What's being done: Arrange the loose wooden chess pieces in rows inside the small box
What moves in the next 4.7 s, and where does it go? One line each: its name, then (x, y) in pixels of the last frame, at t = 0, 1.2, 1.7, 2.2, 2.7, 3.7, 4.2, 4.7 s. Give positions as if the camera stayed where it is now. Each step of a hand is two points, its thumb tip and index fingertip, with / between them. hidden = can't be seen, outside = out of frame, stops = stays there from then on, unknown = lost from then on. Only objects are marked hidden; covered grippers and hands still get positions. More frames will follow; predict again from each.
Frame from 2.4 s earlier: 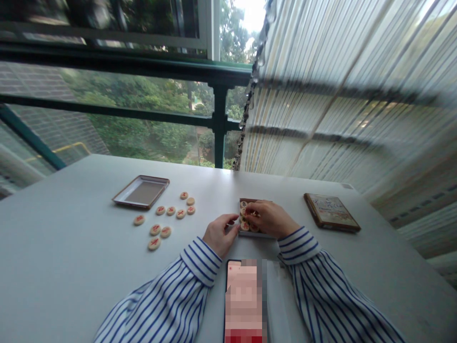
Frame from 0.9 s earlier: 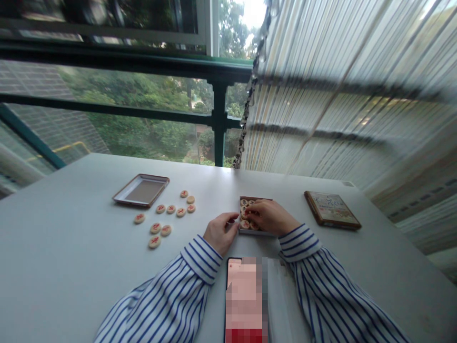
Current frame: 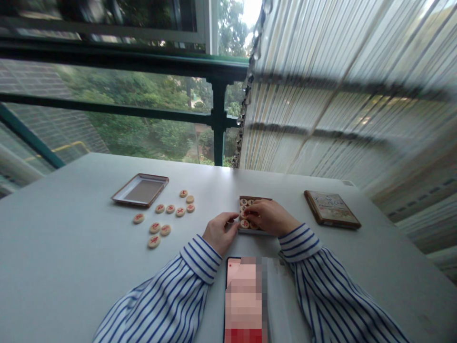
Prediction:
left hand: (238, 224)/(240, 217) (241, 225)/(244, 221) (237, 220)/(238, 215) (236, 220)/(237, 221) (232, 222)/(234, 222) (165, 225)/(163, 217) (166, 228)/(169, 220) (167, 229)/(168, 224)
right hand: (246, 215)/(244, 217) (246, 215)/(246, 217) (257, 202)/(255, 203) (258, 199)/(256, 201) (252, 202)/(251, 204) (198, 218)/(197, 221) (192, 226)/(189, 226) (193, 225)/(190, 226)

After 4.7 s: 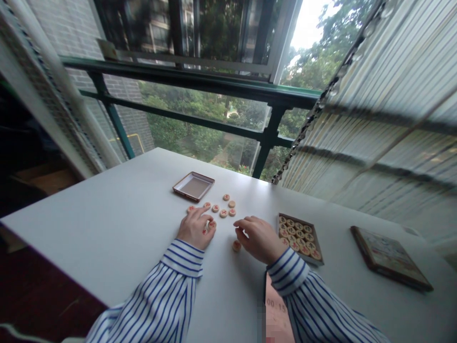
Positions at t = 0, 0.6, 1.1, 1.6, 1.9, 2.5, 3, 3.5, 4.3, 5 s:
round wooden chess piece with red character: (211, 224) (218, 220) (239, 223) (272, 227) (287, 226) (286, 230) (288, 233) (288, 232) stops
left hand: (212, 225)/(212, 221) (219, 223)/(218, 217) (239, 228)/(239, 217) (274, 233)/(275, 222) (290, 233)/(291, 222) (287, 236)/(286, 227) (287, 239)/(286, 226) (288, 238)/(287, 228) (286, 233)/(286, 224) (281, 230)/(282, 224)
right hand: (239, 229)/(234, 228) (253, 221)/(247, 218) (286, 223)/(278, 217) (301, 230)/(293, 223) (306, 230)/(299, 226) (302, 231)/(292, 228) (297, 233)/(289, 230) stops

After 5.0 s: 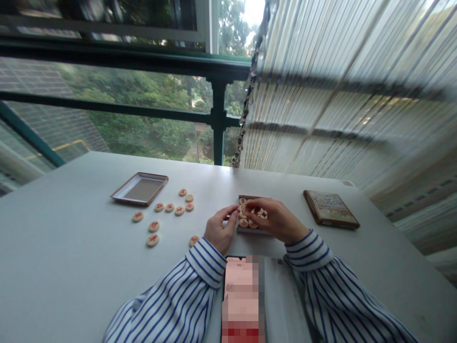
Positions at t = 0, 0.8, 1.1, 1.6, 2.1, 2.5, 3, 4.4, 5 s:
left hand: (237, 213)/(239, 206) (237, 218)/(242, 212) (238, 219)/(242, 213) (238, 220)/(243, 214) (238, 221)/(243, 215) (238, 220)/(243, 215) (238, 220)/(243, 215) (238, 220)/(242, 214) (235, 217)/(237, 210)
right hand: (247, 214)/(244, 209) (254, 212)/(251, 211) (253, 212)/(252, 213) (253, 213)/(252, 214) (254, 216)/(252, 214) (254, 215)/(252, 214) (254, 216)/(251, 216) (261, 208)/(257, 207) (253, 213)/(253, 215)

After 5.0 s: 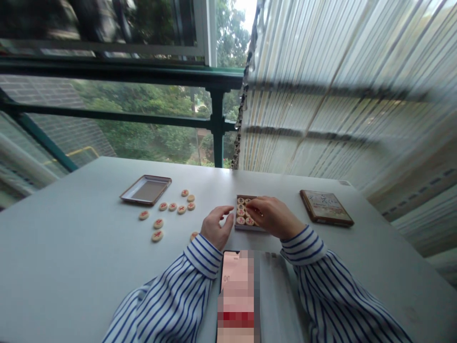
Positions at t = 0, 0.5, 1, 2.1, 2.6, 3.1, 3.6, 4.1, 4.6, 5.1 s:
round wooden chess piece with red character: (194, 235) (194, 235) (194, 235) (228, 207) (238, 211) (241, 214) (242, 212) (242, 212) (247, 212) (257, 209)
left hand: (232, 215)/(235, 208) (201, 222)/(199, 213) (196, 240)/(199, 225) (233, 211)/(232, 200) (241, 216)/(235, 205) (244, 220)/(240, 206) (243, 219)/(241, 209) (240, 213)/(240, 209) (237, 213)/(239, 210) (237, 217)/(237, 211)
right hand: (249, 210)/(249, 212) (245, 212)/(245, 215) (244, 215)/(243, 217) (251, 211)/(248, 209) (253, 208)/(250, 207) (246, 212)/(241, 211) (243, 212)/(241, 212) (244, 218)/(240, 213) (247, 216)/(244, 213) (257, 211)/(256, 209)

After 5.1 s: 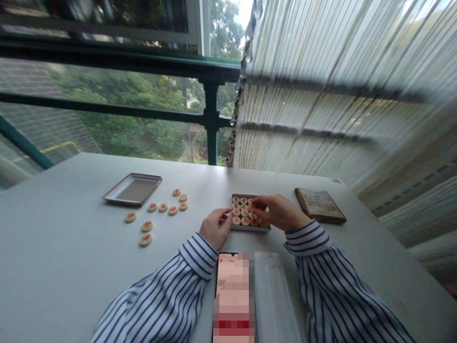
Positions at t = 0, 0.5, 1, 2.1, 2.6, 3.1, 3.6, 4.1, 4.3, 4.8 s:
left hand: (232, 217)/(233, 210) (232, 218)/(234, 212) (232, 218)/(234, 213) (233, 219)/(235, 213) (233, 219)/(235, 214) (232, 219)/(235, 214) (233, 219)/(235, 214) (236, 228)/(235, 212) stops
right hand: (253, 211)/(252, 209) (255, 211)/(257, 213) (255, 212)/(255, 211) (256, 213)/(253, 212) (256, 213)/(254, 213) (256, 213)/(253, 212) (261, 206)/(260, 208) (266, 204)/(264, 204) stops

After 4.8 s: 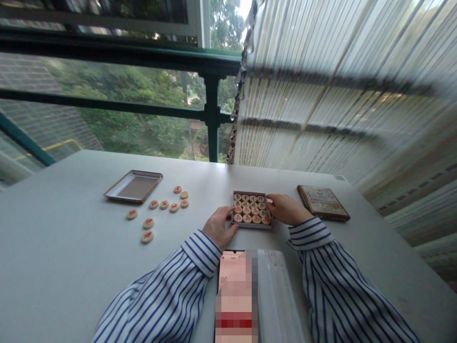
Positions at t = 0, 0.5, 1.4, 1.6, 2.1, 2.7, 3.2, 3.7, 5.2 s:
round wooden chess piece with red character: (147, 236) (147, 236) (147, 236) (147, 236) (147, 236) (149, 234) (149, 233) (156, 234) (230, 202)
left hand: (234, 225)/(237, 209) (237, 224)/(237, 208) (225, 216)/(225, 216) (209, 225)/(211, 226) (148, 234)/(149, 226) (150, 237)/(149, 229) (151, 234)/(151, 225) (156, 236)/(154, 226) (232, 208)/(230, 195)
right hand: (268, 203)/(266, 204) (268, 203)/(265, 200) (254, 199)/(252, 202) (243, 207)/(241, 209) (200, 226)/(200, 229) (178, 236)/(178, 235) (180, 237)/(178, 234) (184, 229)/(181, 226) (248, 207)/(245, 208)

